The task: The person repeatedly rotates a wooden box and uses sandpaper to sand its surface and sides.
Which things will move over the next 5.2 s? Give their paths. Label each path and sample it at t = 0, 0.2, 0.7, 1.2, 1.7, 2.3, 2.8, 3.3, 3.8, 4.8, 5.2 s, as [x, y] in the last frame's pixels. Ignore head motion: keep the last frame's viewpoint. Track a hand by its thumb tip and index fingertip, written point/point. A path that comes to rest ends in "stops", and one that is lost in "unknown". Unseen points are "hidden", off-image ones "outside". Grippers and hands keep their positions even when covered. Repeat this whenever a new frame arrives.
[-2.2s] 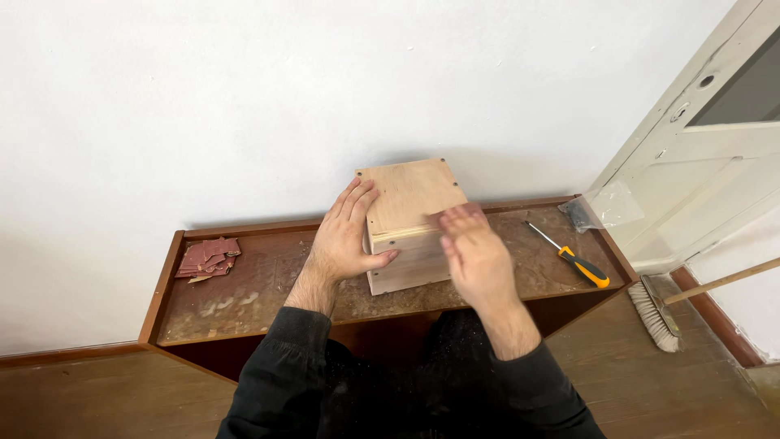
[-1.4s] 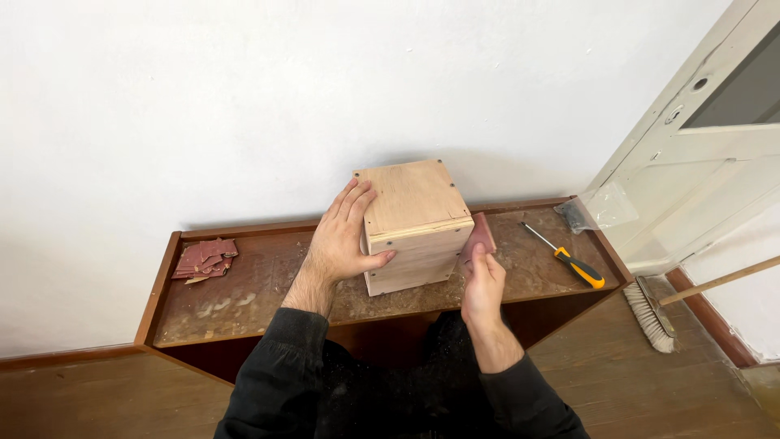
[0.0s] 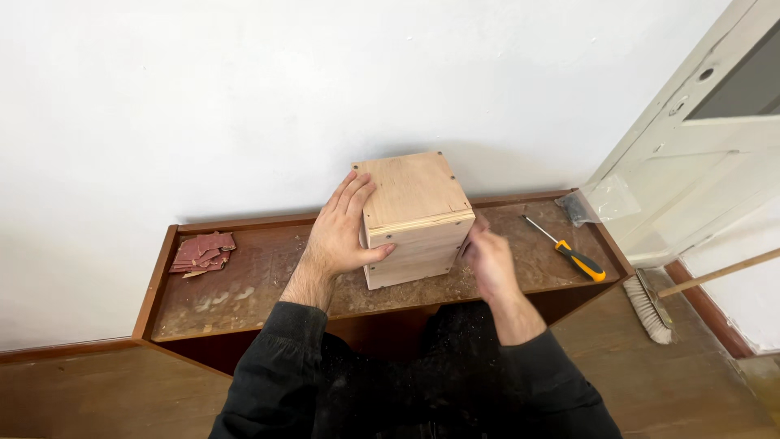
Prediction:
reddish sandpaper sheet: [475, 229] [486, 204] [479, 207] [392, 229] [416, 213] [454, 205] [422, 209] [380, 214] [411, 189] [419, 205] [418, 202]
left hand: [399, 247]/[375, 186] [399, 247]/[375, 185] [400, 246]/[376, 184] [358, 200]/[377, 184] [361, 191]/[375, 188] [361, 193]/[375, 186] [358, 192]/[375, 186] [343, 187]/[374, 185] [330, 183]/[366, 165] [324, 180]/[366, 173] [330, 182]/[366, 173]
right hand: [473, 231]/[465, 235] [495, 215]/[481, 209] [480, 223]/[473, 238] [386, 257]/[379, 228] [407, 239]/[408, 221] [436, 221]/[442, 202] [403, 228]/[407, 217] [373, 241]/[372, 221] [397, 204]/[397, 195] [409, 227]/[414, 222] [401, 219]/[408, 215]

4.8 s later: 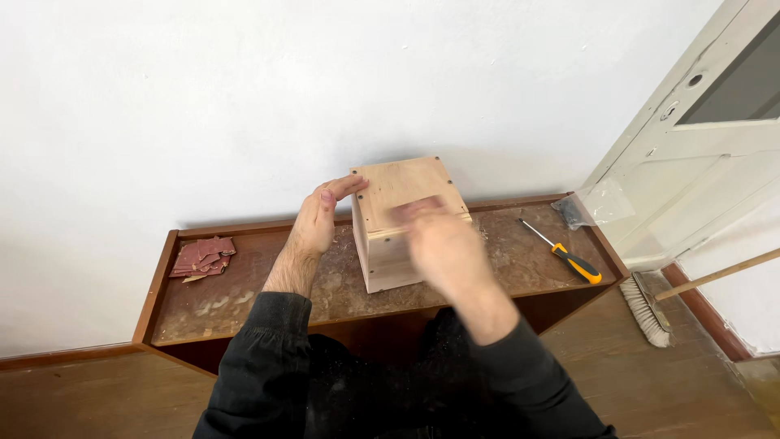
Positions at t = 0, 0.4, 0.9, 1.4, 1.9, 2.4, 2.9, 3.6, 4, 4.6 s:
reddish sandpaper sheet: [417, 211] [416, 208] [389, 214] [395, 201] [507, 218] [504, 255] stops
left hand: [324, 187]/[365, 180] [329, 188]/[365, 180] [335, 191]/[365, 180] [335, 192]/[362, 177] [345, 200]/[360, 178] [352, 232]/[342, 211] [359, 240]/[340, 234] [372, 227]/[348, 217] [360, 229]/[337, 220] [365, 228]/[340, 217]
right hand: [408, 233]/[413, 228] [400, 225]/[407, 221] [385, 235]/[379, 222] [391, 216]/[384, 212] [528, 218]/[526, 228] [490, 212]/[489, 210] [469, 199]/[470, 196] [470, 222]/[456, 233] [461, 230]/[444, 244] [459, 236]/[448, 241]

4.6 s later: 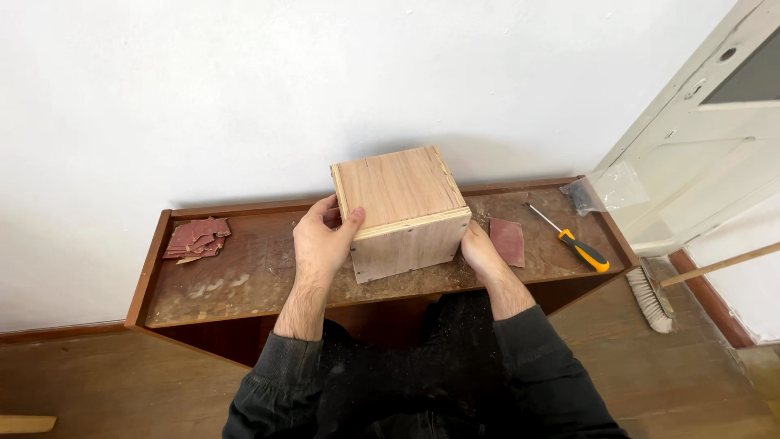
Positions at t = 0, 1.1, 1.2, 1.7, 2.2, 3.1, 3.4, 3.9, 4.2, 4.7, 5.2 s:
reddish sandpaper sheet: [507, 243] [460, 181] [426, 205] [419, 214] [406, 220] [397, 233] [389, 234] [401, 231] [401, 229] [390, 234] [448, 194]
left hand: [363, 211]/[337, 198] [352, 187]/[323, 163] [353, 186]/[329, 163] [334, 189]/[341, 196] [332, 191]/[337, 202] [337, 184]/[347, 171] [345, 198]/[359, 185] stops
right hand: [461, 220]/[450, 225] [467, 194]/[478, 158] [433, 217]/[433, 176] [410, 237]/[409, 222] [389, 242]/[389, 229] [383, 264]/[380, 243] [370, 269]/[369, 246] [382, 257]/[384, 239] [381, 257]/[381, 240] [375, 262]/[371, 245] [428, 208]/[431, 200]

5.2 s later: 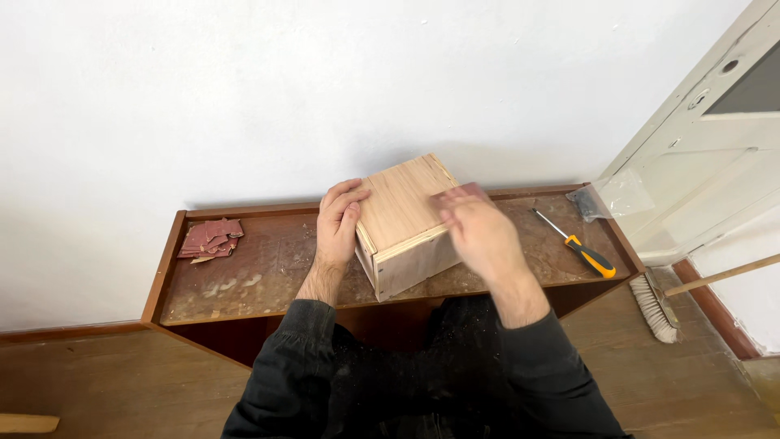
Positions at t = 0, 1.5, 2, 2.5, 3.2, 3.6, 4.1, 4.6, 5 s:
reddish sandpaper sheet: [458, 199] [460, 196] [460, 208] [410, 229] [410, 202] [407, 190] [422, 157] [369, 176] [357, 181]
left hand: [353, 203]/[369, 193] [355, 203]/[370, 192] [353, 202]/[369, 192] [353, 202]/[367, 193] [351, 201]/[367, 191] [352, 204]/[367, 189] [358, 204]/[347, 189] stops
right hand: [438, 212]/[440, 205] [449, 209]/[448, 203] [442, 227]/[450, 219] [392, 258]/[393, 250] [395, 227]/[392, 226] [399, 211]/[390, 204] [411, 166]/[410, 161] [352, 191]/[355, 215] [358, 192]/[356, 195]

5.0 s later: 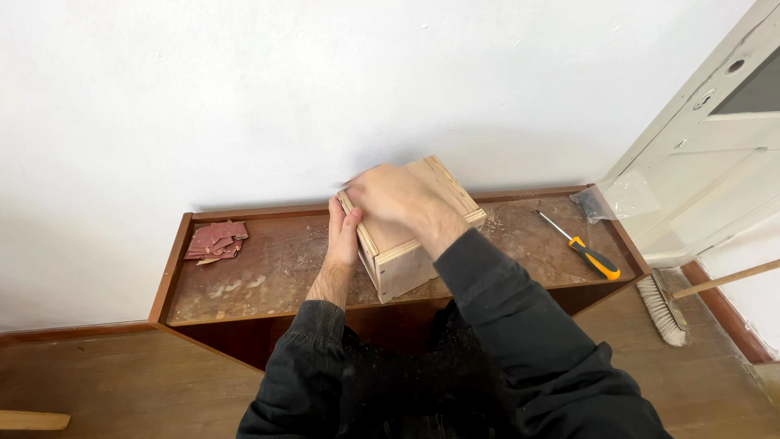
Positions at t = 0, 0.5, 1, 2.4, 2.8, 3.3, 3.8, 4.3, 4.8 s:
reddish sandpaper sheet: [358, 182] [390, 199] [357, 186] [352, 206] [367, 215] [387, 248] [399, 246] [411, 238] [454, 199]
left hand: [359, 209]/[353, 194] [338, 204]/[346, 197] [334, 208]/[342, 198] [340, 207]/[355, 203] [342, 210]/[357, 204] [333, 212]/[347, 205] stops
right hand: [359, 192]/[358, 195] [378, 216]/[377, 210] [346, 208]/[343, 195] [345, 233]/[332, 213] [355, 242]/[346, 229] [373, 275]/[369, 255] [389, 271]/[389, 256] [403, 261]/[399, 249] [435, 221]/[436, 215]

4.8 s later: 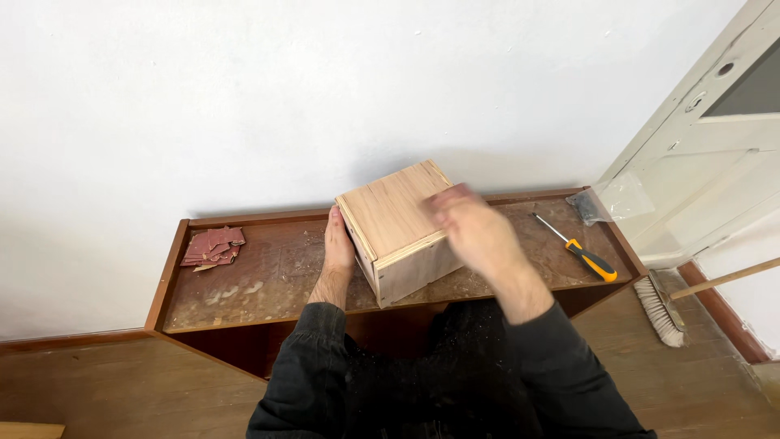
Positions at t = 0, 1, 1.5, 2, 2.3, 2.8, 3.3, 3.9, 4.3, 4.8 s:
reddish sandpaper sheet: [448, 200] [424, 188] [383, 193] [361, 198] [408, 168] [373, 257] [341, 198] [416, 230] [401, 241] [412, 242]
right hand: [430, 221]/[431, 216] [406, 208]/[407, 205] [382, 206]/[383, 206] [355, 216]/[353, 213] [391, 189]/[393, 188] [363, 285]/[360, 274] [327, 223]/[323, 208] [407, 256]/[404, 253] [402, 266]/[398, 251] [400, 273]/[395, 248]

